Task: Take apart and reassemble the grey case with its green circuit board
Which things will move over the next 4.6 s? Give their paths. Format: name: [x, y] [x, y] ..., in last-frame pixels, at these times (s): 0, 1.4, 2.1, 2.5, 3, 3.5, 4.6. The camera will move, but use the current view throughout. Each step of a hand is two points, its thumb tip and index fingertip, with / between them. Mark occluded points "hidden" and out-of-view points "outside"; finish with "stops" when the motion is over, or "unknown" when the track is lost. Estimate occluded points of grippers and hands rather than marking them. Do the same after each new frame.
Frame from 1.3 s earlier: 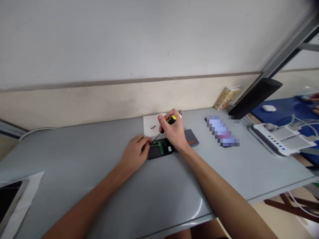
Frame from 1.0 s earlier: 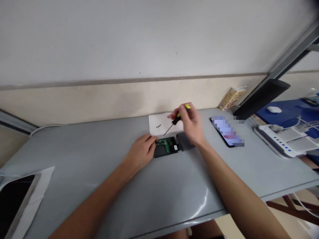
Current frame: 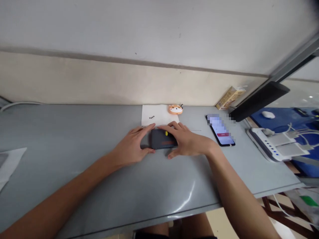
black and yellow screwdriver: [172, 133] [177, 113] [174, 119] [175, 119] [170, 116] [187, 113] [189, 120]
case base with green circuit board: [160, 140] [162, 134] [162, 135] [162, 135] [161, 135] [161, 133] [165, 134]
grey case cover: [164, 138] [162, 129] [163, 129] [162, 129] [161, 129] [163, 127] [166, 131]
left hand: [153, 149]/[155, 126] [149, 133]/[151, 131] [150, 136]/[151, 129] [149, 136]/[152, 134] [149, 136]/[149, 137] [154, 131]/[159, 128] [165, 135]/[172, 133]
right hand: [170, 156]/[156, 129] [185, 104]/[179, 112] [179, 108]/[176, 115] [180, 107]/[178, 114] [175, 109]/[172, 114] [195, 107]/[194, 111] [196, 110]/[197, 114]

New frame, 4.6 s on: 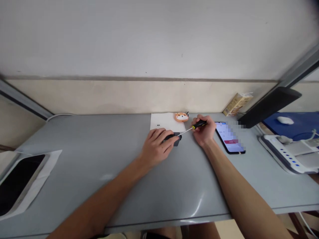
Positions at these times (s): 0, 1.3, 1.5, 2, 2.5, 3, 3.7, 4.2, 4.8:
black and yellow screwdriver: [194, 127] [190, 117] [190, 118] [193, 118] [188, 123] [183, 126] [175, 124] [184, 122] [189, 125]
grey case cover: [172, 137] [174, 143] [176, 146] [175, 145] [174, 141] [173, 141] [174, 142] [166, 141] [166, 141]
small black screw: hidden [171, 117] [170, 118] [173, 119] [168, 131] [162, 135] hidden hidden hidden
small black screw: hidden [157, 125] [157, 125] [157, 125] [157, 125] [157, 125] [157, 125] [164, 126] [172, 134]
left hand: [171, 141]/[178, 139] [166, 137]/[168, 135] [168, 138]/[169, 136] [169, 153]/[172, 135] [163, 132]/[162, 145] [157, 135]/[164, 135] [157, 140]/[165, 139] [157, 144]/[163, 142] [165, 143]/[170, 137]
right hand: [201, 117]/[202, 120] [198, 111]/[194, 116] [198, 111]/[196, 116] [200, 112]/[198, 116] [194, 114]/[193, 119] [189, 116]/[188, 121] [179, 118]/[178, 123] [194, 111]/[188, 119] [196, 111]/[194, 119]

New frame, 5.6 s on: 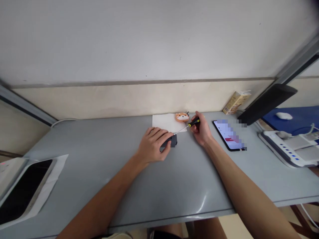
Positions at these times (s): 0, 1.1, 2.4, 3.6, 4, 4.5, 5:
black and yellow screwdriver: [190, 125] [195, 123] [213, 160] [192, 162] [196, 163] [201, 159] [203, 158]
case base with green circuit board: [167, 140] [174, 143] [174, 145] [175, 145] [174, 145] stops
grey case cover: [168, 141] [174, 144] [173, 144] [175, 143] [174, 144] [173, 142] [171, 144]
left hand: [169, 142]/[174, 136] [172, 146]/[181, 138] [161, 135]/[165, 133] [164, 151]/[171, 149] [171, 157]/[174, 151] [171, 148]/[171, 150] [159, 127]/[161, 125]
right hand: [196, 111]/[194, 119] [200, 112]/[199, 119] [222, 154]/[214, 158] [199, 162]/[193, 160] [203, 161]/[196, 160] [212, 157]/[202, 158] [212, 156]/[204, 157]

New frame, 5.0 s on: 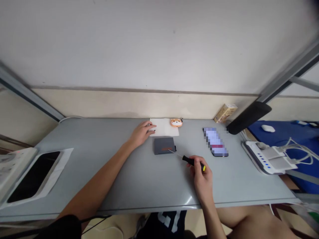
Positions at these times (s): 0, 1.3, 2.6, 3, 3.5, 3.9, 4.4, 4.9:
black and yellow screwdriver: [188, 160] [185, 162] [183, 159] [185, 157] [192, 162] [195, 156] [178, 133] [184, 136]
case base with green circuit board: [165, 147] [156, 150] [157, 161] [156, 159] [156, 159] [164, 152] [163, 149] [166, 147]
grey case cover: [164, 145] [156, 149] [157, 160] [156, 157] [156, 157] [164, 150] [163, 148] [166, 146]
left hand: [155, 130]/[157, 128] [159, 142]/[161, 140] [166, 147]/[166, 148] [155, 127]/[155, 127] [153, 146]/[159, 139] [160, 148]/[160, 146] [158, 159]/[160, 145] [160, 157]/[162, 140]
right hand: [195, 159]/[190, 159] [192, 162]/[186, 161] [189, 163]/[185, 158] [192, 159]/[187, 157] [201, 162]/[193, 161] [198, 144]/[193, 155] [176, 128]/[179, 137] [187, 127]/[180, 137]

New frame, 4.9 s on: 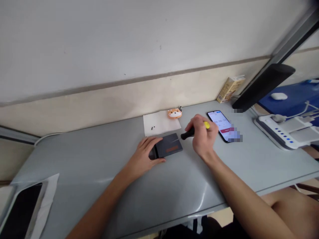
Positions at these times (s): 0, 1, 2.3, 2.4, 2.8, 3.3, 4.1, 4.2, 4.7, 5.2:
black and yellow screwdriver: [189, 133] [183, 133] [182, 135] [181, 135] [174, 129] [172, 125] [175, 124] [178, 124] stops
grey case cover: [168, 145] [183, 142] [180, 143] stops
left hand: [164, 159]/[162, 139] [163, 156]/[166, 144] [163, 157]/[168, 148] stops
right hand: [190, 120]/[185, 135] [185, 121]/[182, 134] [184, 123]/[182, 135] [182, 123]/[181, 133] [180, 119]/[171, 120] [177, 107]/[176, 116] [182, 109]/[174, 121] [184, 110]/[176, 122] [187, 106]/[177, 118] [192, 106]/[178, 122]

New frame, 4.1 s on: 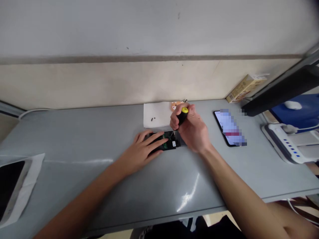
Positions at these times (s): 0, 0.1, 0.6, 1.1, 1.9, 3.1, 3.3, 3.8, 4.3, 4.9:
left hand: [161, 151]/[168, 140] [162, 151]/[168, 140] [162, 151]/[168, 141] [161, 151]/[168, 141] [162, 152]/[167, 141] [168, 147]/[170, 136] stops
right hand: [194, 102]/[180, 115] [196, 104]/[183, 117] [200, 100]/[185, 112] [208, 100]/[185, 118] [196, 102]/[182, 121] [200, 102]/[181, 122] [194, 103]/[179, 123] [190, 105]/[178, 124] [198, 103]/[181, 122] [198, 103]/[181, 122]

